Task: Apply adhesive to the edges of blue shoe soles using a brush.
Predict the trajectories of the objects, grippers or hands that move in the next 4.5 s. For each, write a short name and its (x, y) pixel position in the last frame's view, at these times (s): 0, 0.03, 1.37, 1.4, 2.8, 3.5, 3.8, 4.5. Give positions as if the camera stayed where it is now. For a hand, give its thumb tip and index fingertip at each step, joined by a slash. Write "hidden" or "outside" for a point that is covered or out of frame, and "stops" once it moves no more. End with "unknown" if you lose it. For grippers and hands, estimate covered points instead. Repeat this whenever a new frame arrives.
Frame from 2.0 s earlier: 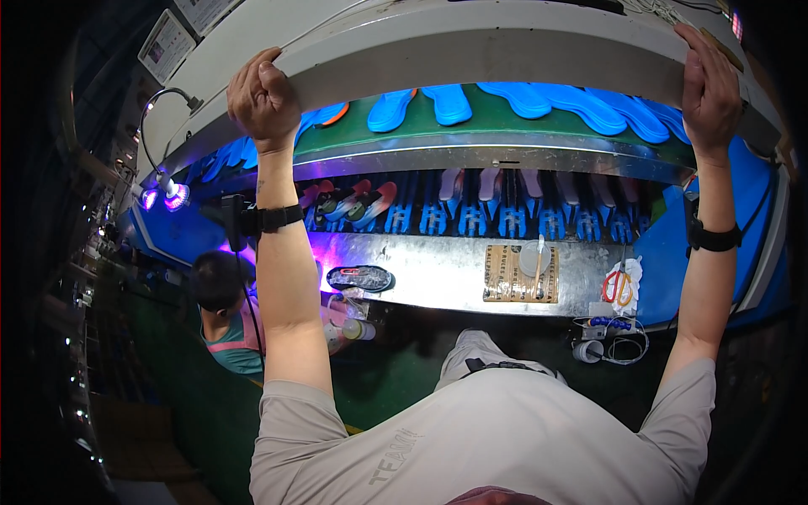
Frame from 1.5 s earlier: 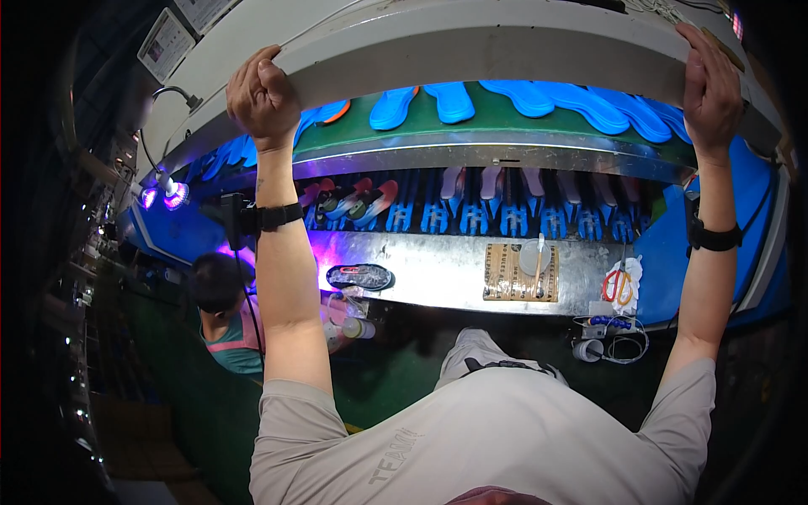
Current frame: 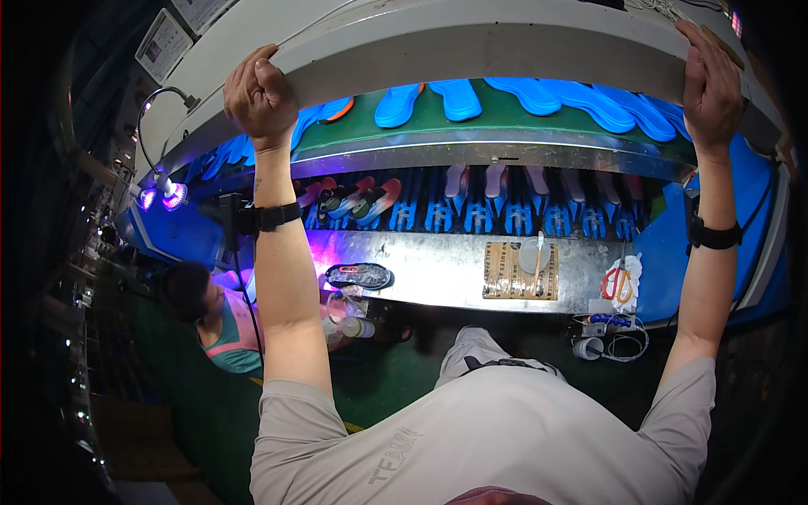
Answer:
wooden-handled glue brush: (538, 260) (538, 260) (538, 260) (538, 260) (541, 258) (565, 244) (563, 253) (577, 258)
blue shoe sole with orange trim: (331, 109) (331, 109) (331, 109) (331, 109) (331, 109) hidden hidden (372, 122)
left hand: (262, 62)/(276, 50) (262, 63)/(276, 50) (261, 62)/(275, 50) (260, 62)/(274, 49) (253, 67)/(267, 45) (363, 126)/(361, 117) (359, 127)/(356, 117) (359, 124)/(349, 131)
right hand: (693, 49)/(681, 24) (693, 49)/(681, 24) (691, 46)/(677, 18) (691, 46)/(677, 17) (544, 286)/(534, 277) (563, 259)/(564, 248) (574, 250)/(566, 252) (575, 249)/(565, 251)

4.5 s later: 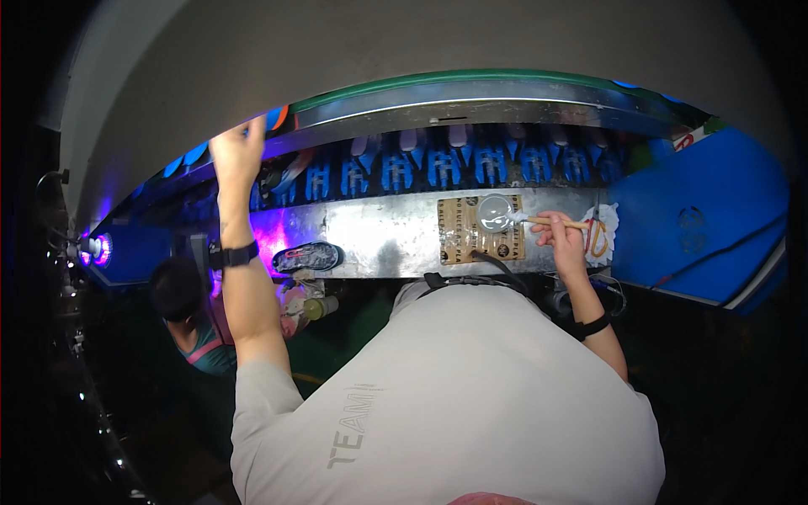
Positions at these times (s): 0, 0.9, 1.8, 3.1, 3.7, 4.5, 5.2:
wooden-handled glue brush: (553, 222) (525, 207) (527, 204) (517, 250) (509, 250) (500, 273) (496, 266)
blue shoe sole with orange trim: (268, 120) (272, 141) (361, 222) (377, 219) (384, 221) (359, 226) (364, 224)
left hand: (261, 113)/(252, 122) (249, 175)/(284, 142) (377, 281)/(375, 216) (391, 293)/(383, 214) (398, 294)/(389, 213) (377, 293)/(367, 217) (371, 285)/(370, 217)
right hand: (552, 216)/(539, 216) (516, 208)/(515, 211) (508, 206)/(499, 199) (488, 258)/(478, 253) (482, 257)/(474, 248) (469, 281)/(458, 272) (465, 273)/(454, 266)

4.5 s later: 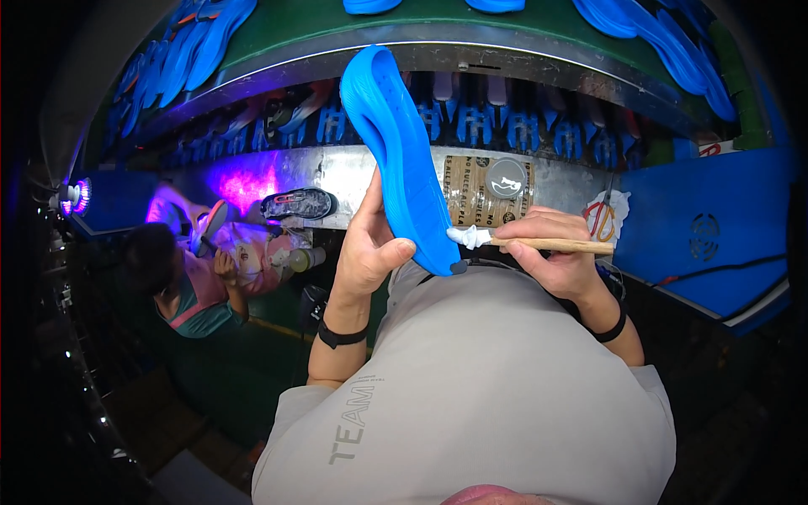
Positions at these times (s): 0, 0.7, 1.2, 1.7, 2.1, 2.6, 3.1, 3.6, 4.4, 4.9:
wooden-handled glue brush: (535, 242) (532, 233) (555, 195) (554, 200) (541, 207) (519, 179) (536, 177) (519, 188) (512, 177) (495, 223)
blue shoe sole with orange trim: (400, 164) (405, 166) (380, 171) (324, 104) (280, 53) (236, 4) stops
blue shoe sole with orange trim: (217, 42) (217, 42) (217, 42) (217, 42) (203, 60) (209, 77) (356, 237) (387, 225) (392, 235) (384, 225)
left hand: (415, 245)/(400, 158) (408, 235)/(402, 159) (308, 213)/(409, 175) outside (183, 87)/(174, 106) (169, 136)/(177, 128) (311, 226)/(368, 188) (361, 240)/(387, 197) (363, 254)/(399, 210) (359, 253)/(388, 200)
right hand: (511, 245)/(502, 233) (507, 236)/(497, 226) (542, 195)/(532, 178) (547, 202)/(537, 185) (529, 209)/(522, 193) (507, 178)/(509, 177) (519, 173)/(520, 171) (494, 189)/(483, 173) (482, 180)/(474, 165) (468, 229)/(457, 219)

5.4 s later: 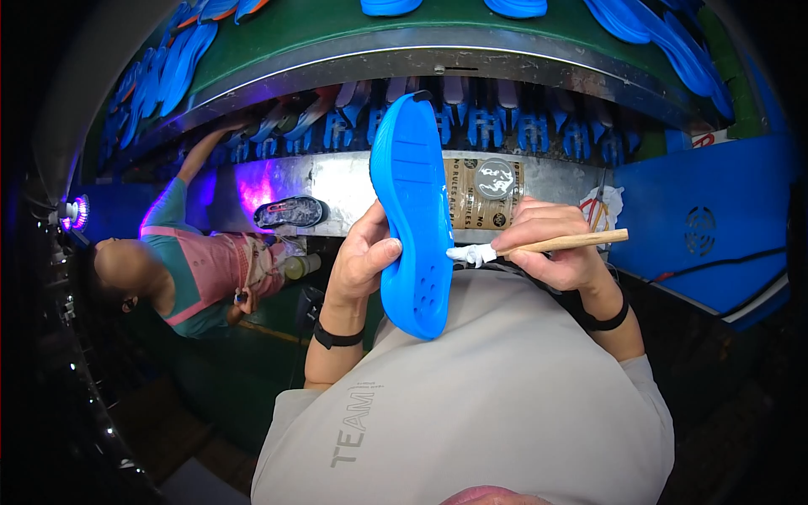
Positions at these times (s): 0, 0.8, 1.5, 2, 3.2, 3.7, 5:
wooden-handled glue brush: (540, 245) (548, 245) (514, 179) (534, 175) (513, 212) (515, 208) (477, 259)
blue shoe sole with orange trim: (413, 215) (364, 97) (326, 7) stops
blue shoe sole with orange trim: (187, 66) (187, 66) (242, 69) (246, 117) (379, 213) (380, 221) (309, 217)
left hand: (397, 247)/(414, 191) (272, 1)/outside (216, 81)/(210, 80) (214, 145)/(268, 97) (369, 253)/(401, 188) (363, 258)/(409, 202) (331, 282)/(352, 186)
right hand: (515, 254)/(503, 246) (525, 249)/(515, 234) (508, 181)/(508, 181) (520, 173)/(516, 171) (488, 214)/(475, 201) (487, 210)/(476, 197) (449, 262)/(440, 252)

